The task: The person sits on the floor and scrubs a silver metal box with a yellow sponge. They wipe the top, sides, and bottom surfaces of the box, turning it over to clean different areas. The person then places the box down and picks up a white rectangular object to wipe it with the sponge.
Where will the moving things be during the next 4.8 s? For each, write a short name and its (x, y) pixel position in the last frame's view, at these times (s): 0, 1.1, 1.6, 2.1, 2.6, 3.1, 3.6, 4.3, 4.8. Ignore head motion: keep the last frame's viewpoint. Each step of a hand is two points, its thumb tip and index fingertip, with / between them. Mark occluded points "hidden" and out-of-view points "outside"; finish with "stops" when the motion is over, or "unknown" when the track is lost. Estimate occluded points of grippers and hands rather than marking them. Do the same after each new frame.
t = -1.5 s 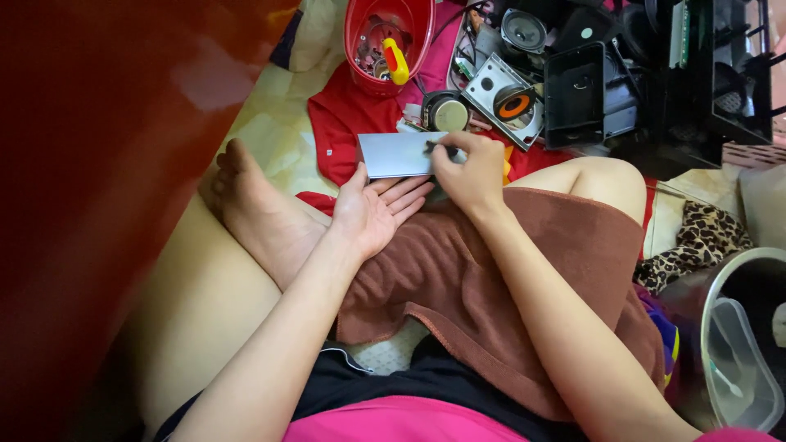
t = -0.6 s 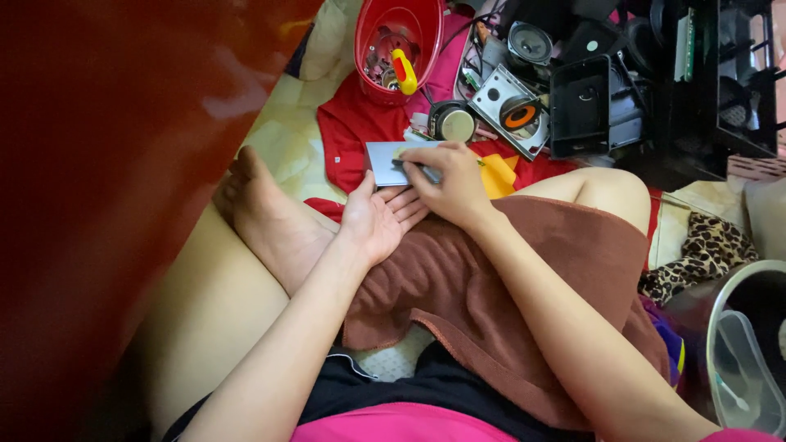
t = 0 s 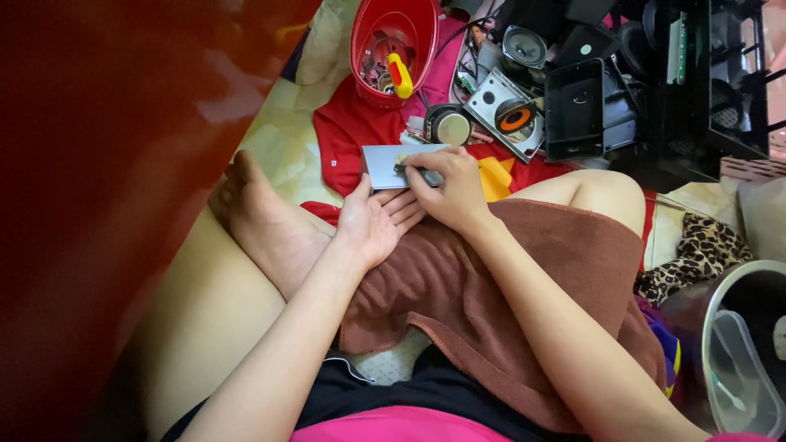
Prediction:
small yellow sponge: (414, 171) (429, 161) (422, 164) (423, 165) (427, 163) (426, 168) (417, 166) (426, 164) (430, 164)
right hand: (412, 172)/(404, 164) (425, 159)/(420, 155) (417, 163)/(408, 158) (418, 164)/(412, 158) (424, 163)/(421, 158) (419, 167)/(414, 161) (417, 166)/(409, 161) (422, 165)/(414, 158) (427, 164)/(423, 160)

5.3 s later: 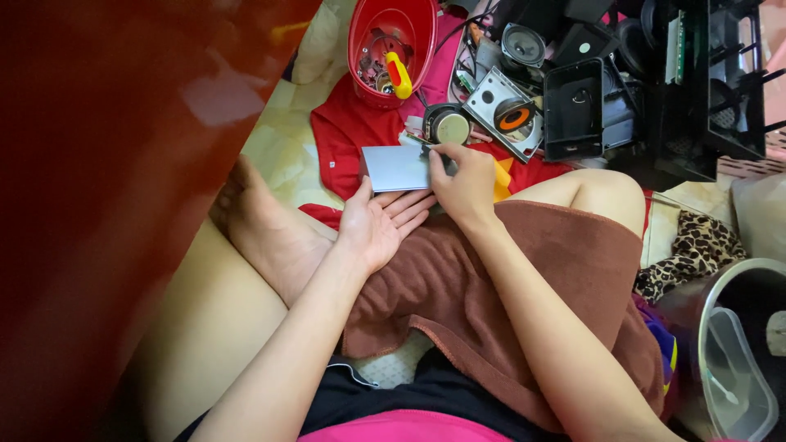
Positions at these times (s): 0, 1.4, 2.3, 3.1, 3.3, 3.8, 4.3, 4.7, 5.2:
small yellow sponge: (437, 157) (407, 175) (384, 153) (388, 160) (391, 155) (393, 158) (400, 165) (403, 167) (408, 164)
right hand: (434, 155)/(431, 148) (403, 175)/(395, 168) (370, 165)/(381, 127) (373, 167)/(385, 157) (381, 156)/(393, 151) (384, 158)/(397, 154) (389, 165)/(403, 160) (393, 166)/(406, 162) (395, 160)/(411, 159)

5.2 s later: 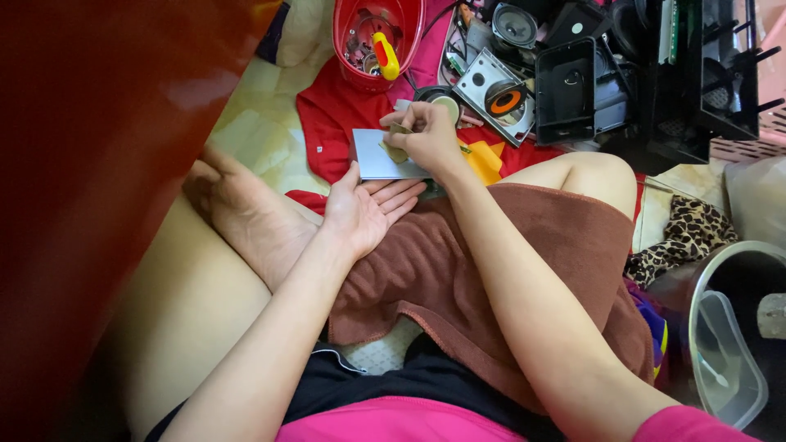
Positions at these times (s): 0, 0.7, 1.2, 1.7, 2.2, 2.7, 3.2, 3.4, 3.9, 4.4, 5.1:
right hand: (384, 140)/(400, 138) (383, 141)/(400, 141) (381, 142)/(396, 138) (387, 141)/(401, 140) (390, 138)/(402, 137) (386, 137)/(399, 136) (386, 140)/(399, 140) (387, 139)/(399, 140) (389, 136)/(399, 137) (400, 134)/(407, 137) (384, 142)/(396, 143)

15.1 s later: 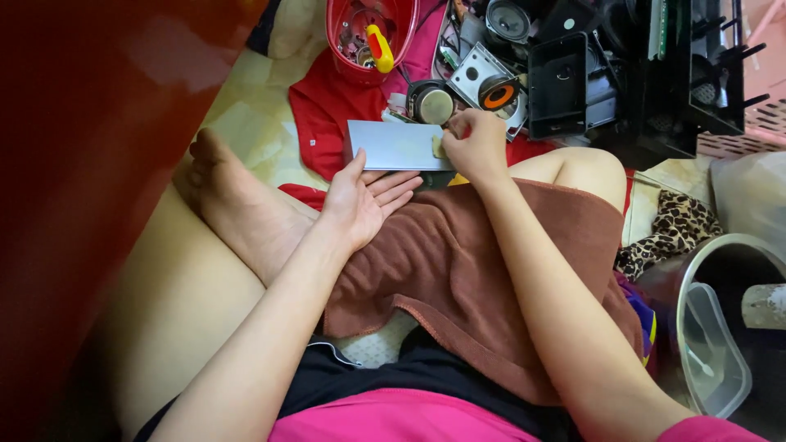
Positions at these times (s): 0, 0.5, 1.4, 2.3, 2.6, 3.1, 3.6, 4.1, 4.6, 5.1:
silver metal box: (400, 147) (401, 148) (401, 148) (399, 147) (400, 147) (399, 146) (398, 146) (401, 150) (373, 154) (378, 152)
small yellow sponge: (440, 144) (436, 141) (424, 149) (425, 146) (433, 148) (435, 146) (415, 151) (449, 144) (465, 121) (427, 135)
left hand: (358, 143)/(396, 161) (359, 143)/(396, 161) (359, 145)/(397, 161) (359, 144)/(395, 160) (358, 144)/(395, 161) (359, 143)/(396, 159) (359, 145)/(394, 161) (356, 151)/(382, 154) (297, 135)/(331, 132) (326, 98)/(345, 126)
right hand: (449, 137)/(460, 143) (446, 133)/(453, 139) (419, 141)/(432, 145) (423, 137)/(436, 141) (438, 141)/(446, 146) (444, 139)/(451, 148) (416, 143)/(429, 144) (447, 137)/(457, 136) (472, 101)/(476, 105) (423, 121)/(431, 120)

